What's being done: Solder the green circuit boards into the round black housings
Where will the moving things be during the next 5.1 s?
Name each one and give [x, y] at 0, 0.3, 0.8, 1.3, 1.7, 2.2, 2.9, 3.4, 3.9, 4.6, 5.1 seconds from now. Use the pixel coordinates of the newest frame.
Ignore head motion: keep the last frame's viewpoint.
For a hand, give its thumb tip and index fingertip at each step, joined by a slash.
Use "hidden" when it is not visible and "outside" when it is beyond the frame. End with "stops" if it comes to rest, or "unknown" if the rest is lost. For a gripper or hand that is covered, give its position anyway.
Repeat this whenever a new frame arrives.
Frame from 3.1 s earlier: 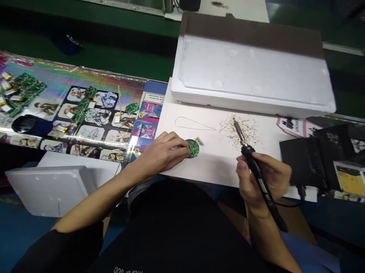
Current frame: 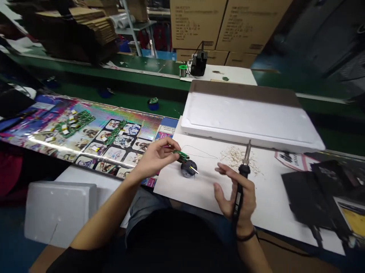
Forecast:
black soldering iron: [241, 186] [233, 179] [238, 187] [239, 185] [218, 182] [230, 193] hidden hidden [230, 191] [236, 189] [235, 187]
round black housing: [189, 168] [189, 168] [188, 168] [195, 176] [193, 176] [193, 179] stops
green circuit board: [182, 155] [204, 164] [216, 178] [218, 178] [201, 181] [208, 183] [210, 187] [207, 187] [207, 185] [215, 181] [213, 180]
white foam tray: [248, 115] [248, 115] [248, 115] [248, 115] [248, 115] [237, 127] [93, 114] [66, 236] [93, 213] stops
left hand: [181, 155]/[178, 151] [202, 165]/[193, 163] [184, 172]/[189, 159] [198, 174]/[200, 173] [190, 165]/[189, 164] [181, 123]/[178, 124] [63, 248]/[86, 223] [113, 247]/[113, 241] [126, 206]/[129, 211] [199, 172]/[200, 164] [202, 168]/[200, 170]
right hand: [214, 185]/[227, 174] [199, 178]/[218, 172] [209, 187]/[224, 179] [212, 187]/[226, 180] [198, 190]/[205, 185] [204, 190]/[217, 191] [199, 187]/[211, 179] [199, 185]/[205, 185] [198, 193]/[212, 193] [209, 189]/[225, 183] [208, 188]/[223, 182]

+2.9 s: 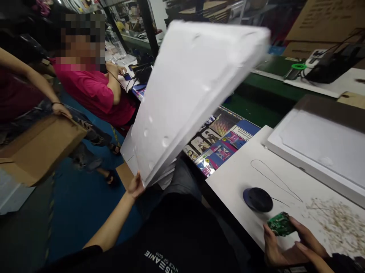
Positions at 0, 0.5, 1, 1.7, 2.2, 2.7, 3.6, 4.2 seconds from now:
black soldering iron: hidden hidden [321, 256] [338, 264] [337, 261] [299, 236] [312, 230] [315, 232]
round black housing: [258, 200] [258, 200] [258, 200] [259, 199] [260, 201] [263, 208] [263, 209] [270, 212]
green circuit board: [281, 224] [278, 222] [275, 219] [294, 225] [293, 223] [269, 215] hidden hidden
white foam tray: [191, 95] [138, 165] [179, 163] stops
left hand: [140, 171]/[151, 166] [153, 192]/[154, 189] [174, 173]/[172, 178] [275, 198]/[279, 191] [280, 198]/[273, 198] [275, 202]/[263, 199] [269, 201]/[263, 200] [256, 244]/[258, 242]
right hand: [258, 212]/[296, 220] [263, 211]/[283, 219] [256, 217]/[284, 234] [276, 225]/[318, 241] [276, 223]/[315, 237] [260, 218]/[279, 220] [272, 210]/[293, 214] [286, 214]/[300, 213]

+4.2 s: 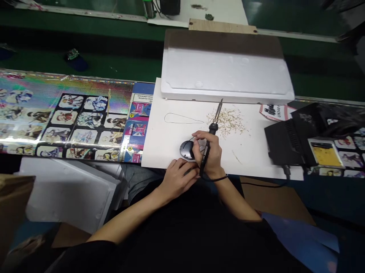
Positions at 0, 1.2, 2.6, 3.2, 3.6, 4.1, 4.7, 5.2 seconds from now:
black soldering iron: [210, 140] [227, 148] [212, 142] [209, 142] [234, 143] [234, 145] [234, 147] [234, 150]
green circuit board: hidden [204, 150] [189, 145] [188, 142] [191, 144] stops
left hand: [197, 173]/[197, 171] [189, 141]/[188, 137] [185, 143]/[185, 145] [188, 144]/[188, 144] [186, 148]/[187, 149] stops
right hand: [196, 141]/[198, 136] [201, 160]/[213, 146] [193, 146]/[198, 139] [191, 144]/[195, 139] [226, 139]/[220, 127] unknown

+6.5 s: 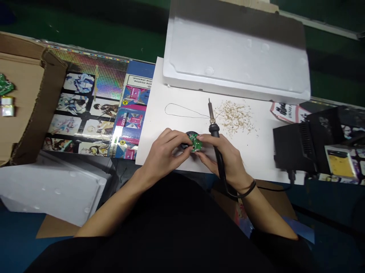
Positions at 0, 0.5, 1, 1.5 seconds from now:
black soldering iron: [217, 148] [214, 140] [260, 183] [246, 187]
right hand: [199, 153]/[199, 139] [198, 148]/[197, 135] [233, 167]/[237, 158] [224, 168]/[225, 166]

